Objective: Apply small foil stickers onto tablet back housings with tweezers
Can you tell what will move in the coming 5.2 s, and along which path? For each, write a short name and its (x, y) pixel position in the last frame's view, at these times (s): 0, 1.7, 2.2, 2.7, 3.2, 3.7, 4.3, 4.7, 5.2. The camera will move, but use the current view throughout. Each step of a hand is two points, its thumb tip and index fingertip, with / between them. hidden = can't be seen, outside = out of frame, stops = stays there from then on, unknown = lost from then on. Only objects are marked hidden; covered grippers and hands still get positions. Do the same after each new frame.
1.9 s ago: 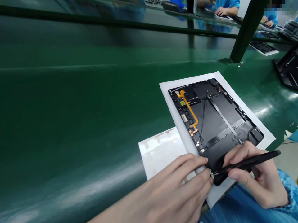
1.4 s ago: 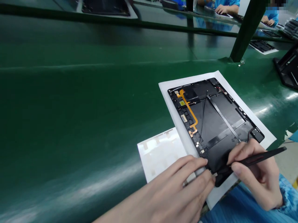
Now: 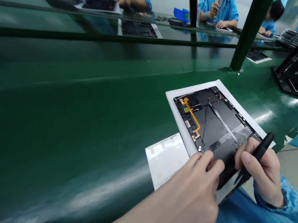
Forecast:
black tweezers: (254, 160) hidden hidden (224, 161) (172, 133) (178, 107) (199, 89) (207, 62) hidden
black tablet housing on white liner: (217, 127) (179, 103) (130, 92) outside stops
black tablet housing on white liner: (257, 56) (257, 56) (257, 56) (257, 56) (257, 56) (257, 56) (257, 56) (257, 56) (224, 55)
small white sheet of foil stickers: (168, 161) (168, 161) (168, 161) (168, 161) (167, 197) (169, 191) (160, 124) (167, 126) (172, 151)
left hand: (213, 185)/(206, 194) (149, 65)/(144, 64) unknown

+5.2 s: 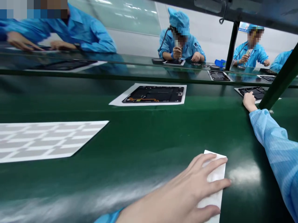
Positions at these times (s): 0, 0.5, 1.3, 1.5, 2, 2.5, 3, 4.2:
black tweezers: hidden hidden outside (252, 200) (247, 195) (244, 185) (243, 185) outside
black tablet housing on white liner: (255, 93) (234, 91) (263, 178) stops
left hand: (217, 215)/(229, 188) (218, 184)/(225, 164) (218, 216)/(232, 193) (220, 219)/(233, 185) (225, 218)/(231, 191) (223, 218)/(235, 185) (227, 217)/(234, 192) outside
right hand: (241, 98)/(245, 95) (230, 98)/(232, 95) outside (231, 209)/outside (230, 206)/(238, 217) (229, 192)/(235, 197) (228, 191)/(236, 197) outside

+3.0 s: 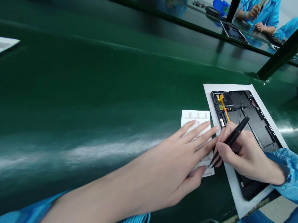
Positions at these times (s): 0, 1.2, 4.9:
black tweezers: (230, 142) (290, 197) (282, 189)
small T-shaped foil sticker: (209, 171) (235, 181) (244, 185)
left hand: (209, 165)/(216, 148) (237, 202)/(233, 200) (220, 187)/(239, 188)
right hand: (215, 146)/(221, 151) (264, 177)/(270, 196) (261, 172)/(265, 191)

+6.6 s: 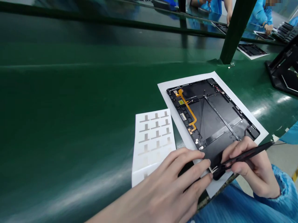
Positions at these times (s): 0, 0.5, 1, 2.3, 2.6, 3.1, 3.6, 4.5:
black tweezers: (243, 157) (242, 158) (250, 152) (246, 151) (248, 150) (259, 138) (245, 149) (253, 139)
left hand: (204, 192)/(208, 187) (204, 184)/(210, 185) (201, 187)/(215, 172) unknown
right hand: (232, 165)/(233, 163) (222, 165)/(228, 168) (231, 156)/(234, 161) (228, 153)/(231, 160) (230, 152)/(233, 160) (241, 140)/(244, 149) (227, 152)/(232, 159) (236, 139)/(238, 147)

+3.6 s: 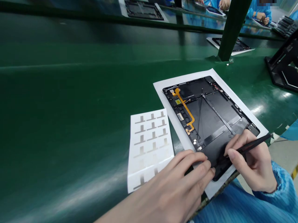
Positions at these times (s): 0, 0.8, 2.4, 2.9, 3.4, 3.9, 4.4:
black tweezers: (245, 149) (253, 138) (237, 130) (190, 61) (201, 64) (216, 68) hidden
black tablet housing on white liner: (210, 123) (210, 123) (68, 23) hidden hidden hidden hidden
black tablet housing on white liner: (232, 45) (232, 45) (232, 45) (232, 45) (205, 41) (174, 62) (221, 120)
small white sheet of foil stickers: (150, 150) (150, 150) (150, 150) (158, 153) (163, 153) (169, 143) (167, 155)
right hand: (227, 152)/(232, 159) (235, 139)/(238, 147) (226, 118)/(226, 131) (188, 64)/(191, 60) (189, 56)/(194, 52) (215, 76)/(213, 76) (261, 132)/(258, 137)

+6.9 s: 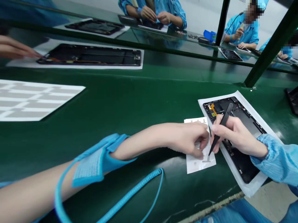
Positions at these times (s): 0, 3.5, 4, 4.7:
black tweezers: (221, 129) (264, 170) (264, 169) (265, 176)
small T-shaped foil sticker: (207, 160) (230, 171) (234, 172) (234, 172)
right hand: (206, 128)/(217, 134) (238, 162)/(245, 177) (242, 160)/(249, 176) (238, 169)/(246, 180)

